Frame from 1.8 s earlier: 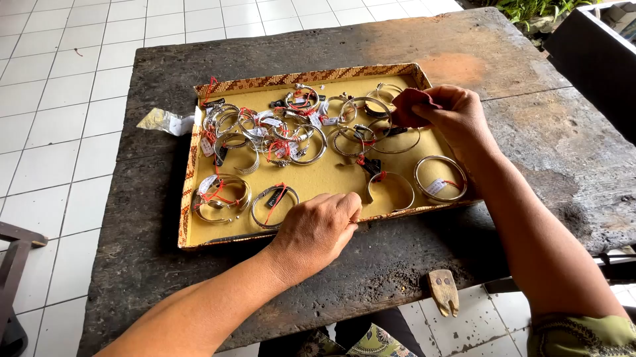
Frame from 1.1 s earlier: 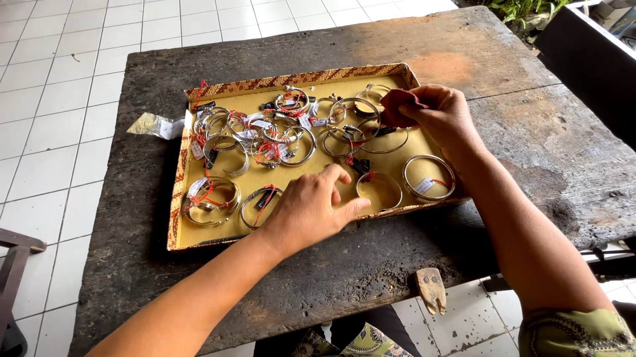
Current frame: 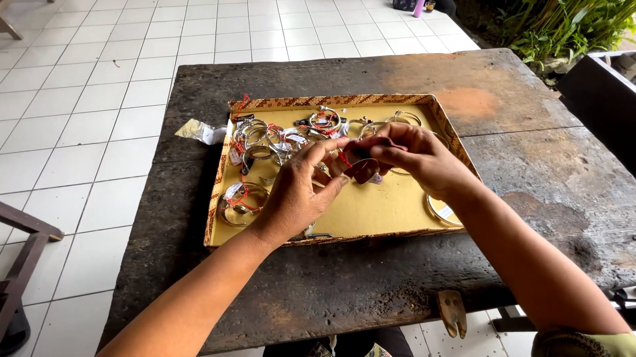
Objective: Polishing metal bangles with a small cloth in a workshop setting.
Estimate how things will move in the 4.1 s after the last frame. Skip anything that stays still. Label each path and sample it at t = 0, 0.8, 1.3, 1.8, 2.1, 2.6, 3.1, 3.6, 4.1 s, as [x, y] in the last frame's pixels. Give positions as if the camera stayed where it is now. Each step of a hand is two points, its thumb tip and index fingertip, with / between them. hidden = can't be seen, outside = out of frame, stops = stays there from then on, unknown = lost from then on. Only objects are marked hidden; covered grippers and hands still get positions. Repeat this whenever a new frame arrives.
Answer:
wide hammered silver cuff bangle: [362, 171] [358, 190] [372, 203] [378, 208] [369, 210] [373, 208] [355, 178] [369, 179] [369, 209]
small dark red polishing cloth: [370, 156] [364, 179] [387, 193] [392, 201] [382, 213] [395, 211] [355, 167] [353, 160] [350, 173]
left hand: [343, 176]/[345, 138] [355, 195]/[355, 193] [364, 209]/[367, 208] [362, 216]/[363, 212] [369, 215]/[368, 213] [370, 216]/[370, 212] [351, 177]/[351, 183] [366, 202]/[362, 209] [368, 204]/[374, 207]
right hand: [368, 150]/[366, 146] [376, 182]/[371, 173] [382, 189]/[375, 197] [397, 196]/[394, 204] [365, 222]/[366, 222] [372, 219]/[383, 226] [378, 172]/[344, 150] [377, 168]/[365, 151] [376, 206]/[357, 184]

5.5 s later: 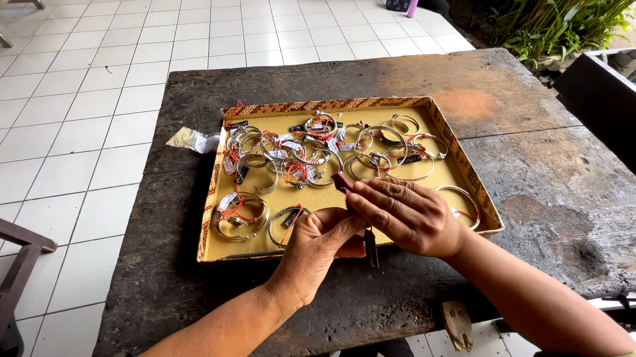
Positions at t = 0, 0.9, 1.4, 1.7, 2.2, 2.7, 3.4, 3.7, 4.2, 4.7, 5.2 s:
wide hammered silver cuff bangle: [360, 223] [375, 197] [362, 205] [378, 204] [382, 198] [361, 203] [358, 213] [368, 194] [352, 209] [360, 184] [337, 173]
small dark red polishing cloth: [342, 183] [353, 181] [342, 180] [344, 190] [352, 183] [343, 172] [339, 176] [354, 172] [334, 172] [338, 174] [363, 147]
left hand: [363, 216]/[369, 224] [372, 222]/[366, 236] [362, 217]/[359, 230] [371, 235]/[364, 237] [375, 229]/[367, 237] [360, 214]/[358, 223] [359, 208]/[359, 222] [359, 214]/[355, 224] [354, 201]/[352, 215] [351, 206]/[349, 213] [315, 175]/[319, 182]
right hand: [373, 221]/[351, 198] [387, 190]/[370, 169] [362, 197]/[354, 179] [360, 188]/[348, 178] [365, 185]/[363, 175] [364, 197]/[355, 178] [366, 196]/[340, 189] [366, 183]/[359, 166] [356, 191]/[337, 185] [354, 178]/[345, 171] [382, 150]/[357, 137]

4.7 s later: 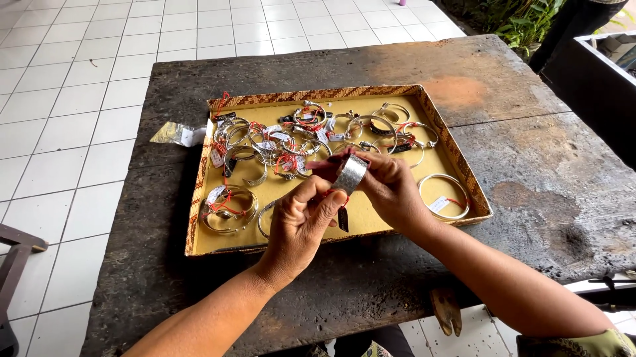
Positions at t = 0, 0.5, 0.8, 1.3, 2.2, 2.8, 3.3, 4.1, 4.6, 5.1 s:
wide hammered silver cuff bangle: [350, 175] [326, 163] [328, 190] [338, 204] [316, 181] [309, 169] [317, 181] [323, 174] [332, 187] [335, 186]
small dark red polishing cloth: [328, 165] [352, 136] [340, 192] [346, 213] [327, 200] [315, 194] [332, 171] [339, 170] [342, 174] [343, 167]
left hand: [341, 197]/[339, 204] [304, 166]/[309, 174] [308, 176]/[312, 184] [323, 195]/[329, 202] [306, 154]/[299, 120] [303, 162]/[316, 149] [347, 186]/[339, 180] [353, 192]/[340, 162] [351, 204]/[339, 178] [357, 201]/[339, 166]
right hand: [344, 168]/[335, 161] [371, 139]/[346, 127] [356, 198]/[336, 196] [346, 211]/[340, 217] [330, 205]/[326, 202] [323, 194]/[317, 189] [334, 186]/[325, 164] [335, 188]/[327, 175] [343, 171]/[335, 164] [341, 170]/[339, 157]

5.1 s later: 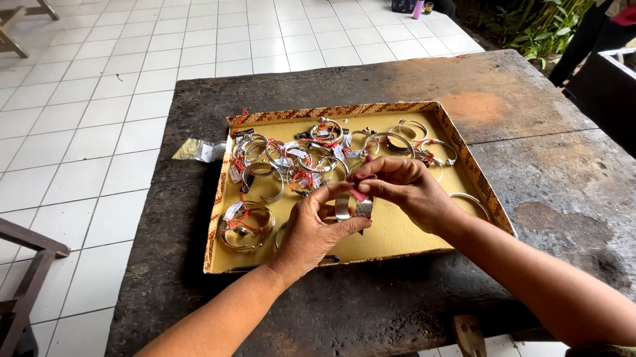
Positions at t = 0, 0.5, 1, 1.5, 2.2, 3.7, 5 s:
wide hammered silver cuff bangle: [353, 206] [356, 212] [352, 207] [353, 208] [355, 209] [352, 211] [364, 194]
small dark red polishing cloth: [361, 187] [370, 190] [369, 199] [373, 201] [378, 204] [381, 207] [410, 164]
left hand: [375, 222]/[357, 186] [378, 231]/[359, 194] [372, 229]/[351, 186] [374, 230]/[355, 188] [375, 234]/[358, 188] [376, 237]/[359, 183] [367, 222]/[357, 205]
right hand: [359, 190]/[357, 177] [368, 200]/[366, 188] [366, 222]/[355, 184] [369, 224]/[360, 195] [374, 239]/[366, 197] [374, 242]/[362, 192] [396, 183]/[390, 165]

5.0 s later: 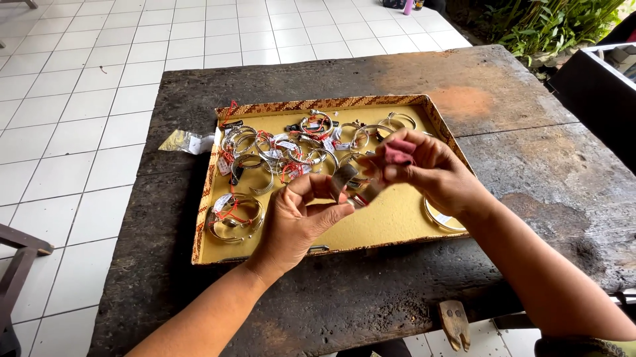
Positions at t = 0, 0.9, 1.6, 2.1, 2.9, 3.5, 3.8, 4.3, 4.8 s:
wide hammered silver cuff bangle: [353, 182] [372, 198] [369, 210] [363, 208] [366, 211] [370, 217] [372, 217] [368, 211] [361, 200]
small dark red polishing cloth: [397, 153] [377, 176] [385, 191] [375, 180] [380, 183] [365, 196] [383, 186] [392, 188] [385, 175]
left hand: [356, 211]/[345, 194] [376, 223]/[359, 228] [361, 227]/[374, 180] [378, 241]/[363, 190] [377, 244]/[364, 199] [374, 243]/[371, 205] [384, 257]/[366, 196] [375, 242]/[366, 202] [365, 228]/[352, 174]
right hand: [384, 172]/[378, 154] [355, 177]/[371, 172] [369, 183]/[379, 181] [346, 200]/[350, 182] [352, 191]/[355, 182] [367, 197]/[369, 187] [367, 201]/[370, 186] [369, 186]/[381, 186] [371, 179]/[381, 174]

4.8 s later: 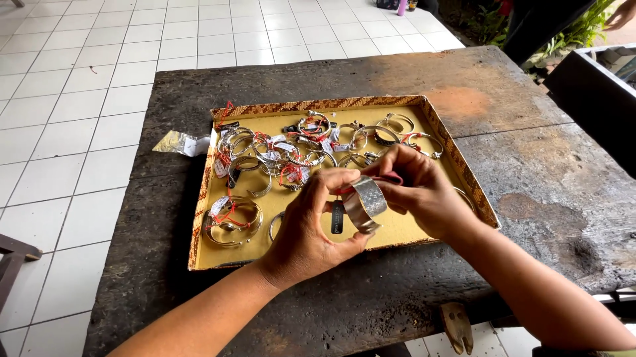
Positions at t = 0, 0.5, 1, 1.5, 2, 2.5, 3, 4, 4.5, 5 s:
wide hammered silver cuff bangle: [365, 204] [373, 209] [367, 206] [376, 219] [372, 221] [377, 227] [372, 217] [368, 203] [349, 190] [364, 204]
small dark red polishing cloth: [389, 178] [355, 215] [348, 196] [348, 223] [347, 213] [344, 235] [347, 208] [377, 176] [394, 159] [351, 198]
left hand: [369, 233]/[356, 178] [365, 235]/[361, 188] [375, 241]/[355, 183] [363, 241]/[365, 196] [373, 247]/[362, 191] [370, 232]/[371, 200] [374, 247]/[362, 187] [368, 205]/[355, 175] [337, 187]/[337, 177] [352, 201]/[356, 191]
right hand: [374, 182]/[384, 177] [358, 219]/[359, 207] [355, 200]/[374, 195] [352, 228]/[363, 216] [348, 216]/[362, 210] [348, 232]/[343, 217] [347, 211]/[341, 217] [372, 185]/[370, 183] [385, 162]/[390, 155] [347, 192]/[355, 169]

